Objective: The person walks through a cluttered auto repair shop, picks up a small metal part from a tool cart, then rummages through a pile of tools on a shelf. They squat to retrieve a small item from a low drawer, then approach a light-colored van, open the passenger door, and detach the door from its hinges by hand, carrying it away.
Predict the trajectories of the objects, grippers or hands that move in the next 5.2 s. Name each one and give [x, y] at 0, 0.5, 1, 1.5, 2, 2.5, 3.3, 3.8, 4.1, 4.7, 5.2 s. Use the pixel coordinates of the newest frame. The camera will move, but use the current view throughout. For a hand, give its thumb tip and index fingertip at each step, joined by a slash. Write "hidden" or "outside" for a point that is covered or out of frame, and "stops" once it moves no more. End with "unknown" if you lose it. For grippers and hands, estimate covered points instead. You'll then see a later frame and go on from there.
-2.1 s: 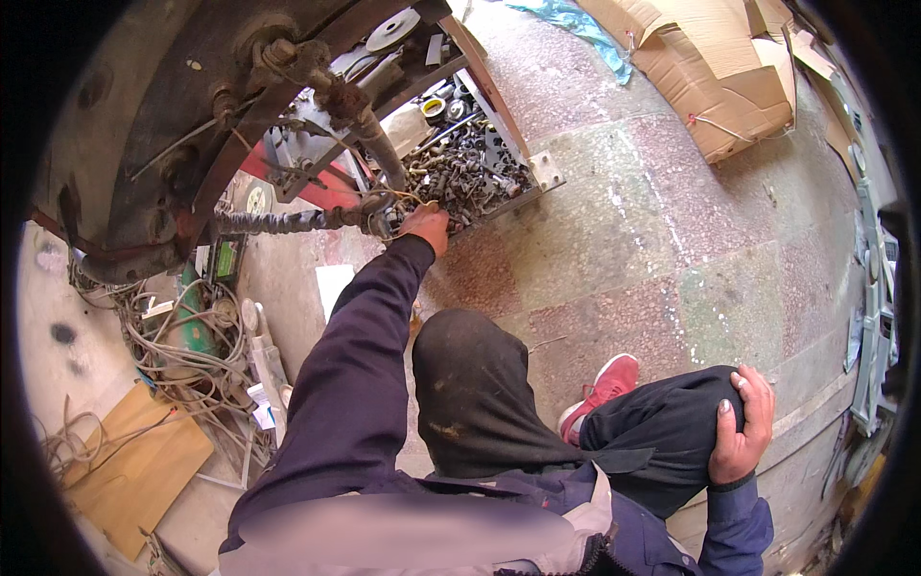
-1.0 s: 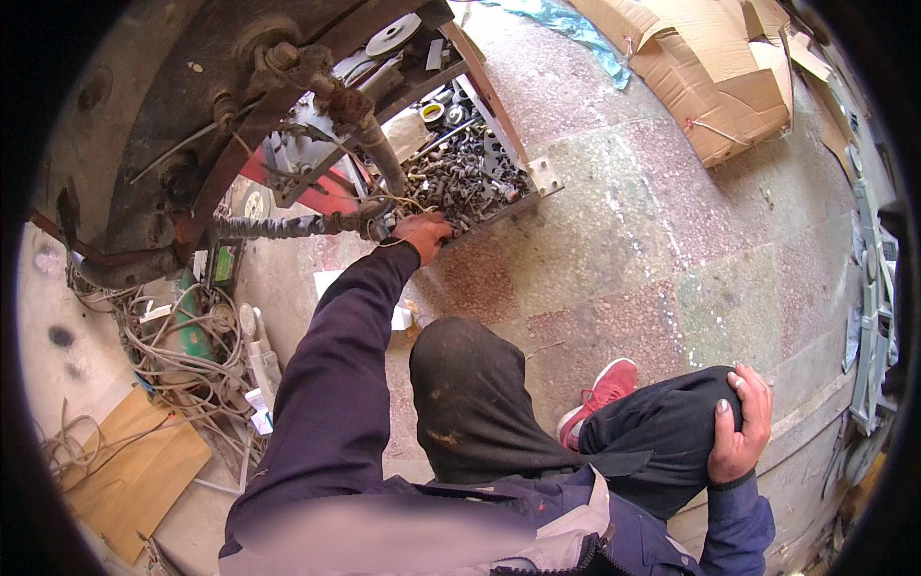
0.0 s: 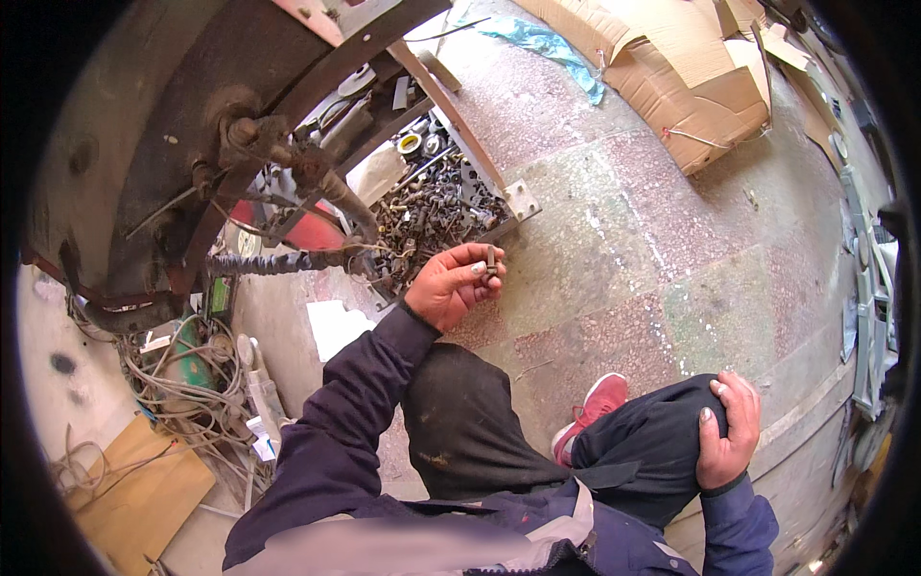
small metal bolt: [491, 265] [531, 302] hidden hidden hidden hidden hidden hidden hidden hidden hidden
left hand: [476, 263]/[494, 252] [491, 278]/[520, 276] unknown
right hand: [709, 418]/[719, 387] [686, 470]/[694, 444] [633, 511]/[646, 490] [723, 561]/[721, 554] [825, 382]/[817, 396] [844, 116]/[843, 129] outside outside outside outside outside

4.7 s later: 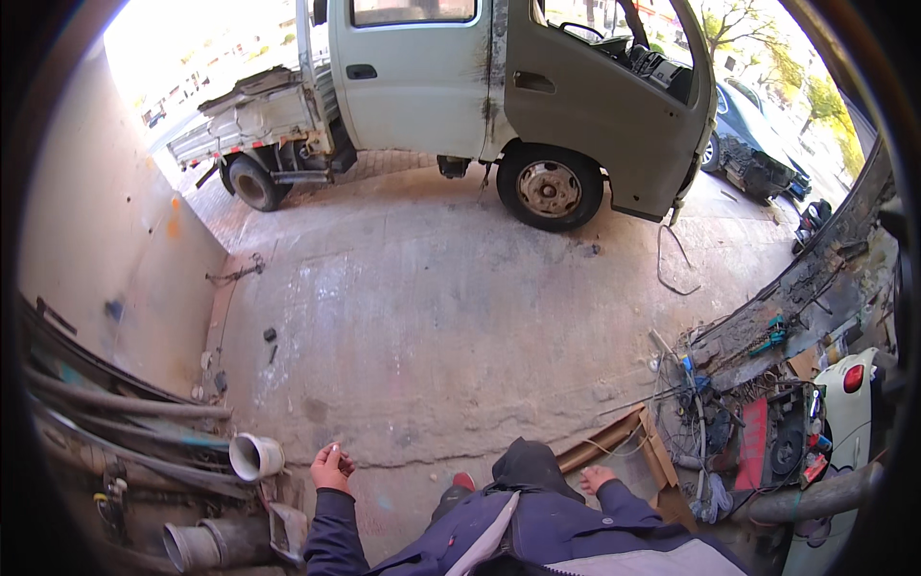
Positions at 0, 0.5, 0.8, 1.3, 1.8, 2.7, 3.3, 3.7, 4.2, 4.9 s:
small metal bolt: [343, 456] hidden hidden hidden [346, 224] [471, 149] [551, 137] [610, 136] [649, 148] [693, 161]
grey-green truck front door: [619, 115] [619, 115] [619, 115] [619, 115] [616, 118] [686, 219] [716, 213] [725, 234] [721, 236] [720, 220]
left hand: [335, 448]/[337, 447] [352, 413]/[356, 416] [368, 353]/[371, 357] [334, 286]/[336, 290] [345, 216]/[342, 219] [474, 146]/[474, 149] [550, 134]/[551, 136] [608, 134]/[611, 136] [647, 145]/[648, 148] [692, 160]/[692, 162]
right hand: [582, 471]/[580, 478] [552, 324]/[557, 333] [529, 201]/[534, 209] [518, 113]/[524, 115] [509, 96]/[527, 94] [564, 178]/[580, 176] [661, 149]/[670, 149] [722, 118]/[728, 119] [740, 139]/[745, 146] [738, 136]/[747, 150]

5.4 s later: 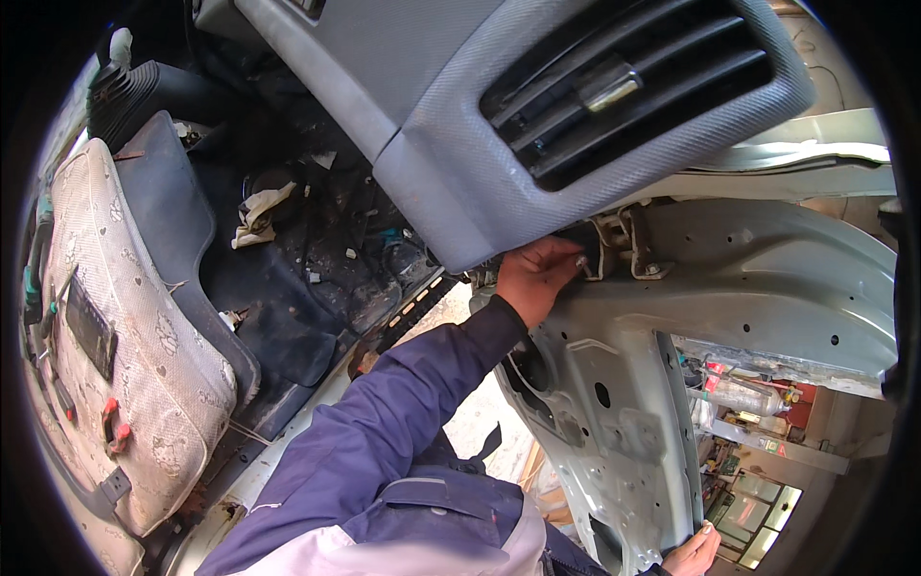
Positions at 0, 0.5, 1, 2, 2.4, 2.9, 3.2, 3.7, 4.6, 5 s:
grey-green truck front door: [619, 418] [618, 424] [618, 426] [619, 447] [620, 451] [612, 443] [612, 429] [613, 414] [608, 402] [609, 402]
left hand: [575, 264]/[578, 252] [577, 261]/[582, 251] [574, 265]/[578, 253] [588, 259]/[587, 250] [595, 258]/[593, 249] [591, 264]/[591, 255] [586, 256]/[590, 248] [585, 249]/[588, 243] [581, 256]/[588, 240] [580, 256]/[585, 243]

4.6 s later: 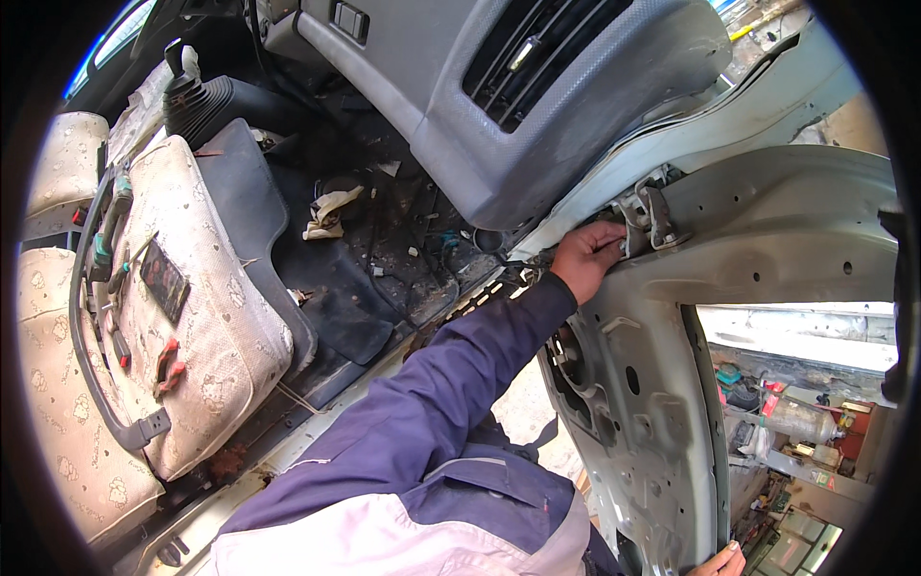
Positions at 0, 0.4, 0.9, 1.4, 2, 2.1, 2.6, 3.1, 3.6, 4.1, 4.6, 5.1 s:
grey-green truck front door: [651, 403] [651, 403] [653, 405] [653, 404] [652, 404] [652, 404] [655, 403] [653, 398] [653, 385] stops

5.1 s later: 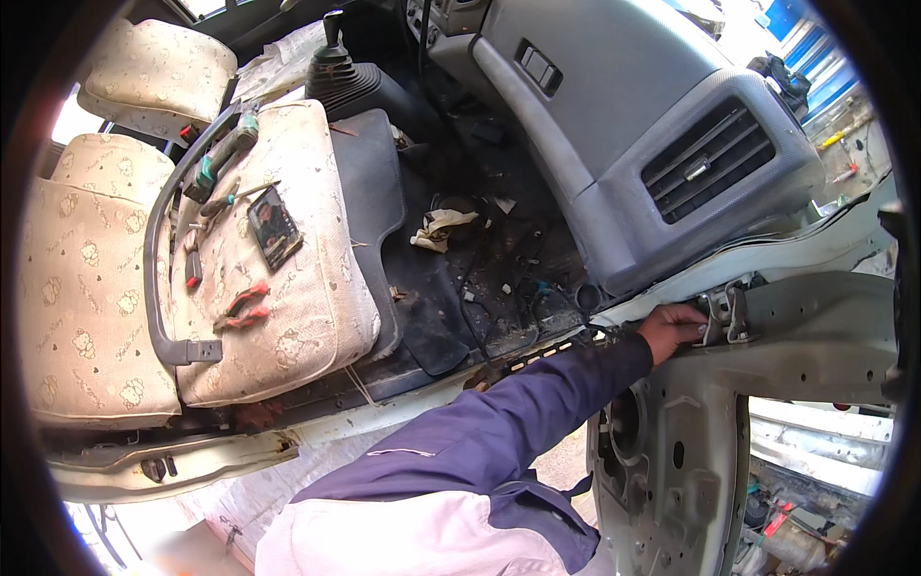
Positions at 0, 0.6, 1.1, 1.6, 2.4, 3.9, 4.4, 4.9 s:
grey-green truck front door: [689, 468] [688, 469] [686, 470] [679, 470] [671, 542] [684, 556] [690, 563] [692, 569]
left hand: [702, 329]/[705, 326] [698, 330]/[703, 324] [697, 330]/[701, 323] [682, 327]/[685, 315] [660, 307]/[671, 299] [650, 290]/[658, 291] [635, 269]/[645, 274] [642, 270]/[651, 274]

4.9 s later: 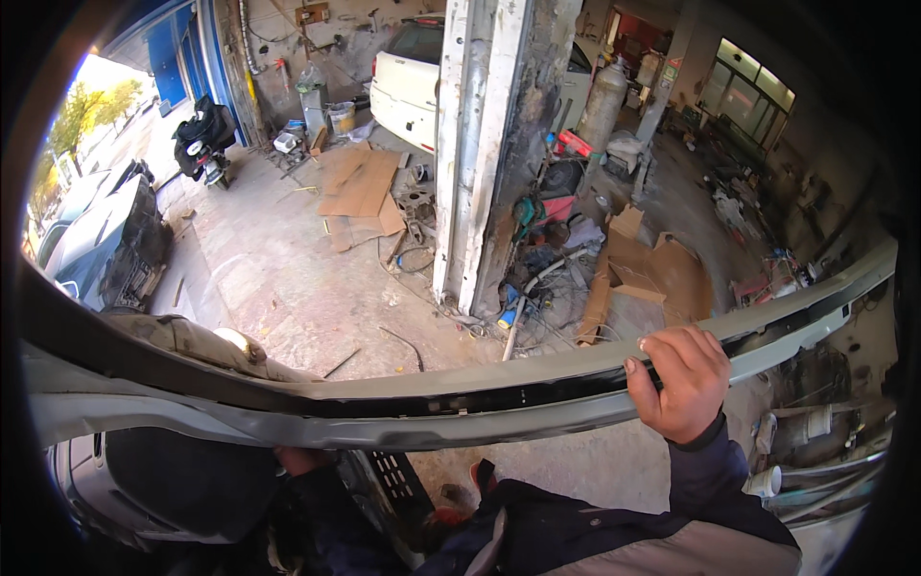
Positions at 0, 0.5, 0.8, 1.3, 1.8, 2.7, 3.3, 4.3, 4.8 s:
grey-green truck front door: [525, 403] [534, 400] [533, 401] [489, 422] [474, 405] [475, 388] [536, 344] [569, 297] [566, 305]
left hand: [279, 422]/[285, 407] [270, 424]/[277, 411] [269, 423]/[276, 410] [301, 440]/[301, 427] [361, 486]/[364, 476] outside outside outside outside
right hand: [636, 362]/[651, 347] [634, 377]/[651, 357] [636, 376]/[651, 357] [658, 351]/[661, 340] [672, 326]/[675, 315] [653, 315]/[664, 305] [699, 274]/[708, 261] [722, 227]/[727, 212] [717, 234]/[725, 215]

